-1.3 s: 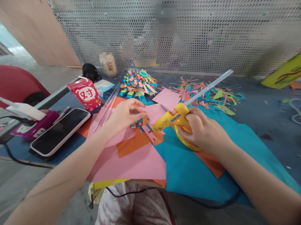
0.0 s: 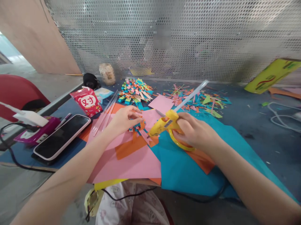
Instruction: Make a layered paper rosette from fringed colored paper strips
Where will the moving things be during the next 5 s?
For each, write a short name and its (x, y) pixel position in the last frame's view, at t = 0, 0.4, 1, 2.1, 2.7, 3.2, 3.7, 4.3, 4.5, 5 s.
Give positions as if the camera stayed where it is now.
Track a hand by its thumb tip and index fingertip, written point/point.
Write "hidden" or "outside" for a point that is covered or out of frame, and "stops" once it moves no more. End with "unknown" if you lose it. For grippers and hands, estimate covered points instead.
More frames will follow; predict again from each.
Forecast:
yellow hot glue gun: (167, 122) (209, 99) hidden (225, 121) stops
layered paper rosette: (138, 124) (139, 121) (138, 123) (137, 124) (136, 124) (136, 123) (135, 123) (135, 123) (134, 123) (135, 113)
orange paper strip: (135, 144) (135, 144) (135, 144) (135, 144) (135, 144) (135, 144) (135, 144) (135, 144) (135, 144) (130, 140)
left hand: (144, 120)/(141, 115) (145, 124)/(144, 118) (138, 125)/(141, 118) (141, 132)/(139, 118) (141, 136)/(142, 116) (141, 136)/(141, 115) (140, 132)/(140, 114) (142, 127)/(138, 114) (140, 126)/(138, 111) (136, 109)/(129, 88)
right hand: (175, 127)/(177, 128) (199, 114)/(220, 106) unknown

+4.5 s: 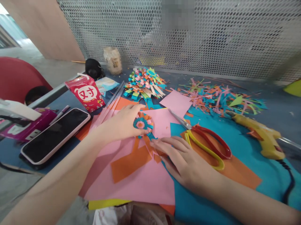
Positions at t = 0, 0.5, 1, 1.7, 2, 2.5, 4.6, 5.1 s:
layered paper rosette: (141, 124) (146, 116) (138, 110) (112, 82) (134, 102) (152, 120) (139, 102) (140, 103)
orange paper strip: (136, 160) (143, 178) (147, 138) (153, 139) (145, 152) stops
left hand: (149, 130)/(147, 109) (148, 111)/(140, 80) (138, 103)/(129, 70) (106, 70)/(100, 48) (128, 89)/(122, 63) (155, 116)/(146, 89) (134, 93)/(121, 78) (136, 95)/(123, 79)
right hand: (166, 154)/(152, 142) (162, 140)/(162, 121) (173, 126)/(166, 125) (175, 126)/(172, 128) (176, 126)/(170, 118) (165, 139)/(166, 148) (292, 99)/(254, 82) outside

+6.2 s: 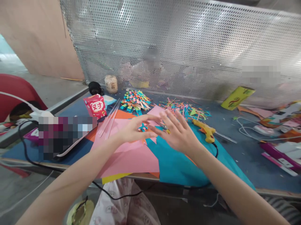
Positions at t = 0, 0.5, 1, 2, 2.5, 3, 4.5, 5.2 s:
layered paper rosette: (143, 127) (141, 126) (141, 126) (141, 126) (141, 126) (141, 126) (162, 120) (161, 121)
left hand: (157, 135)/(161, 122) (151, 123)/(151, 122) (135, 101)/(137, 100) (165, 126)/(164, 110) (207, 224)/(202, 207) (142, 124)/(136, 120) (146, 102)/(138, 108) (159, 123)/(154, 119)
right hand: (160, 131)/(148, 126) (152, 131)/(143, 126) (196, 120)/(191, 93) (193, 118)/(166, 102) (179, 118)/(181, 101) (148, 129)/(145, 124) (161, 121)/(163, 117) (164, 118)/(162, 118)

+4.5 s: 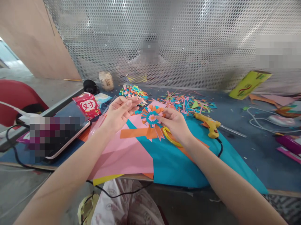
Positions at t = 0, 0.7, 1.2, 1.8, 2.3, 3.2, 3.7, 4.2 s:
layered paper rosette: (152, 117) (151, 118) (150, 118) (152, 124) (153, 131) (151, 128) (152, 128) (151, 130)
left hand: (134, 98)/(127, 105) (151, 119)/(148, 116) (151, 120)/(147, 118) (154, 125)/(151, 120) (157, 131)/(153, 126) (157, 125)/(154, 124) (157, 124)/(156, 124) (159, 126)/(158, 128)
right hand: (154, 117)/(157, 113) (155, 115)/(155, 114) (161, 109)/(160, 117) (164, 109)/(159, 110) (157, 118)/(157, 122) (163, 116)/(155, 117) (152, 126)/(151, 126) (156, 127)/(153, 131)

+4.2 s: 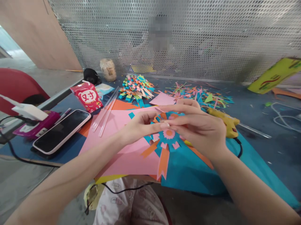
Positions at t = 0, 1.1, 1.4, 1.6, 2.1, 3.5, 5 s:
layered paper rosette: (168, 132) (169, 137) (170, 137) (169, 137) (168, 136) (167, 114) (171, 114)
left hand: (173, 124)/(169, 125) (179, 129)/(170, 131) (179, 128)/(172, 132) (179, 129)/(175, 134) (180, 132)/(171, 135) (158, 108)/(156, 93) (164, 120)/(171, 95)
right hand: (169, 125)/(165, 129) (167, 132)/(167, 130) (167, 133)/(168, 131) (167, 133)/(168, 132) (167, 132)/(168, 131) (164, 120)/(169, 109) (164, 122)/(168, 108)

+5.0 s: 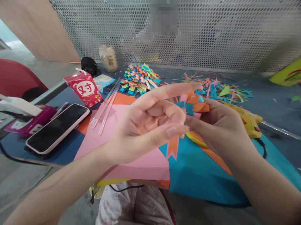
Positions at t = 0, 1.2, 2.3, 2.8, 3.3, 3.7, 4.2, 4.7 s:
layered paper rosette: (186, 111) (185, 105) (211, 85) (236, 78) (227, 77) (160, 128) stops
pink paper squares: (173, 90) (173, 90) (173, 90) (176, 93) (176, 69) (162, 84) (179, 80) (154, 80)
left hand: (188, 124)/(202, 83) (164, 99)/(162, 99) (162, 99)/(148, 97) (162, 104)/(163, 93) (159, 76)/(159, 72) (144, 77)/(144, 77) (154, 77)/(150, 76) (152, 91)/(150, 87)
right hand: (176, 121)/(183, 103) (185, 106)/(190, 100) (214, 83)/(218, 84) (242, 71)/(243, 82) (235, 73)/(235, 80) (171, 119)/(170, 112) (196, 94)/(199, 97) (198, 131)/(198, 127)

